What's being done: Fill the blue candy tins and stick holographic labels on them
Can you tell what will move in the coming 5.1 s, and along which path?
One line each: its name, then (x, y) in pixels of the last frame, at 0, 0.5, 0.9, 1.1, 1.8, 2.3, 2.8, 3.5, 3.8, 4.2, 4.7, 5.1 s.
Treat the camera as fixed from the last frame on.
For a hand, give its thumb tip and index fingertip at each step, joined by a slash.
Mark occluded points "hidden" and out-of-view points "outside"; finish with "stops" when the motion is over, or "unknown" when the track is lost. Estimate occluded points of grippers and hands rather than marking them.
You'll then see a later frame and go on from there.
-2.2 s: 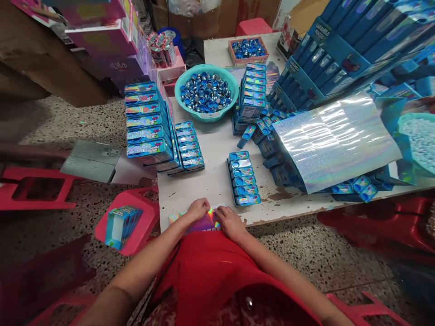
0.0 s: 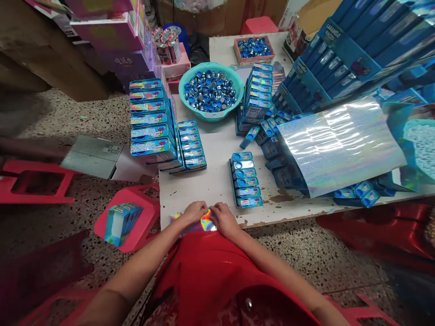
small holographic label sheet: (203, 222) (202, 219) (215, 218) (215, 218) (215, 218) (201, 222) (198, 222) (213, 217) (213, 217) (213, 217) (213, 217) (197, 221)
left hand: (205, 210)/(207, 211) (205, 205)/(207, 207) (233, 193)/(233, 195) (235, 181)/(236, 179) (227, 187)/(224, 184) (201, 211)/(203, 213) (201, 208)/(203, 211) (233, 184)/(233, 184) (233, 172)/(236, 170) (231, 176)/(232, 172) (215, 193)/(215, 196) (195, 211)/(196, 214)
right hand: (213, 217)/(209, 208) (217, 214)/(218, 216) (244, 190)/(245, 194) (249, 180)/(250, 183) (256, 178)/(258, 176) (209, 216)/(205, 208) (209, 215)/(209, 218) (244, 180)/(244, 182) (249, 169)/(248, 171) (249, 169)/(255, 167) (252, 172)/(252, 168) (202, 218)/(198, 208)

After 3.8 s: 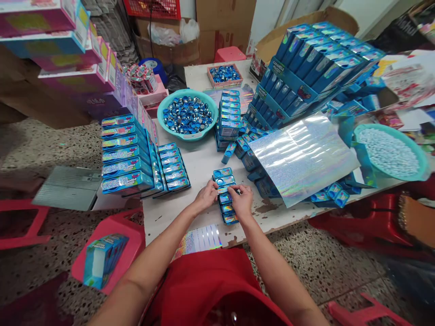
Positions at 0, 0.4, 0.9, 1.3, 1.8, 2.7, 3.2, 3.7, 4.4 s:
small holographic label sheet: (199, 241) (199, 241) (199, 241) (185, 247) (185, 248) (198, 241) (198, 241) (198, 241) (182, 248)
left hand: (216, 190)/(218, 188) (216, 194)/(216, 190) (201, 214)/(202, 216) (183, 235)/(184, 238) (183, 235)/(185, 236) (212, 182)/(215, 179) (216, 186)/(214, 184) (186, 223)/(184, 226) (177, 235)/(180, 236)
right hand: (230, 186)/(230, 188) (231, 186)/(237, 183) (233, 190)/(232, 185) (190, 243)/(185, 231) (193, 243)/(191, 241) (227, 179)/(227, 181) (228, 178)/(231, 176) (231, 180)/(233, 175) (189, 248)/(183, 241)

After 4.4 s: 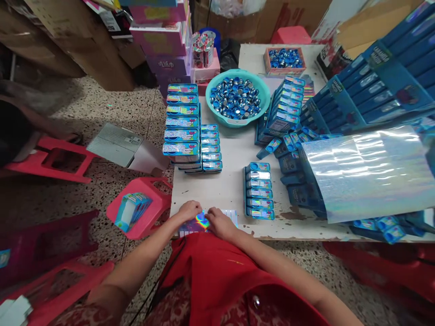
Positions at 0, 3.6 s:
small holographic label sheet: (203, 223) (252, 194)
left hand: (199, 211)/(201, 212) (237, 203)/(234, 179)
right hand: (209, 225)/(204, 217) (266, 133)/(294, 130)

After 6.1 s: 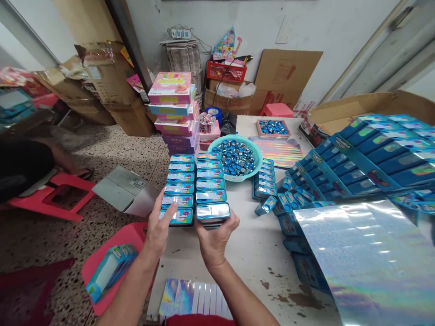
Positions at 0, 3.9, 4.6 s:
large holographic sheet: (370, 263) (370, 263) (343, 241)
right hand: (202, 215)/(230, 206) (285, 299)/(269, 284) outside

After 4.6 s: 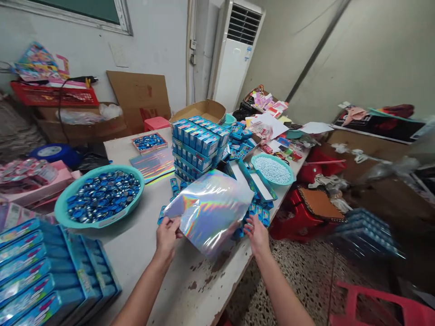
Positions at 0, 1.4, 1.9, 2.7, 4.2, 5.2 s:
large holographic sheet: (209, 211) hidden (209, 139) stops
blue display tray with white inside: hidden (232, 305) (184, 292) (183, 300) (183, 288) (183, 288)
display tray of blue candy tins: (22, 285) (22, 285) (22, 285) (22, 285) (33, 292) (20, 286)
right hand: (253, 213)/(251, 215) (242, 292)/(243, 297) (202, 290)/(203, 289) (186, 310)/(196, 281) (28, 295)/(31, 291) (210, 229)/(232, 209)

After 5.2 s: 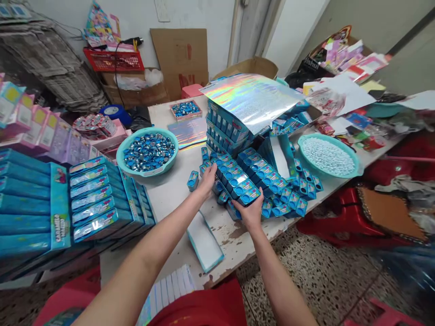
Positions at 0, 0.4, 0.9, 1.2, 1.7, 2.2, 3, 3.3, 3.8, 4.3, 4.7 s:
single blue candy tin: (193, 180) (195, 179) (193, 190) (228, 229) (241, 228) (193, 216) (188, 215) stops
pair of blue candy tins: hidden hidden hidden hidden (304, 207) (299, 209) (233, 252) (193, 240) (191, 230) (194, 227) (194, 227)
right hand: (234, 199)/(261, 186) (238, 226)/(247, 220) (284, 220)/(291, 207) (315, 212)/(317, 197) (305, 210)/(296, 195) (303, 212)/(294, 201) (243, 257)/(236, 238) (204, 245)/(198, 229) (199, 240)/(197, 218) (322, 194)/(338, 188) (309, 198)/(312, 195)

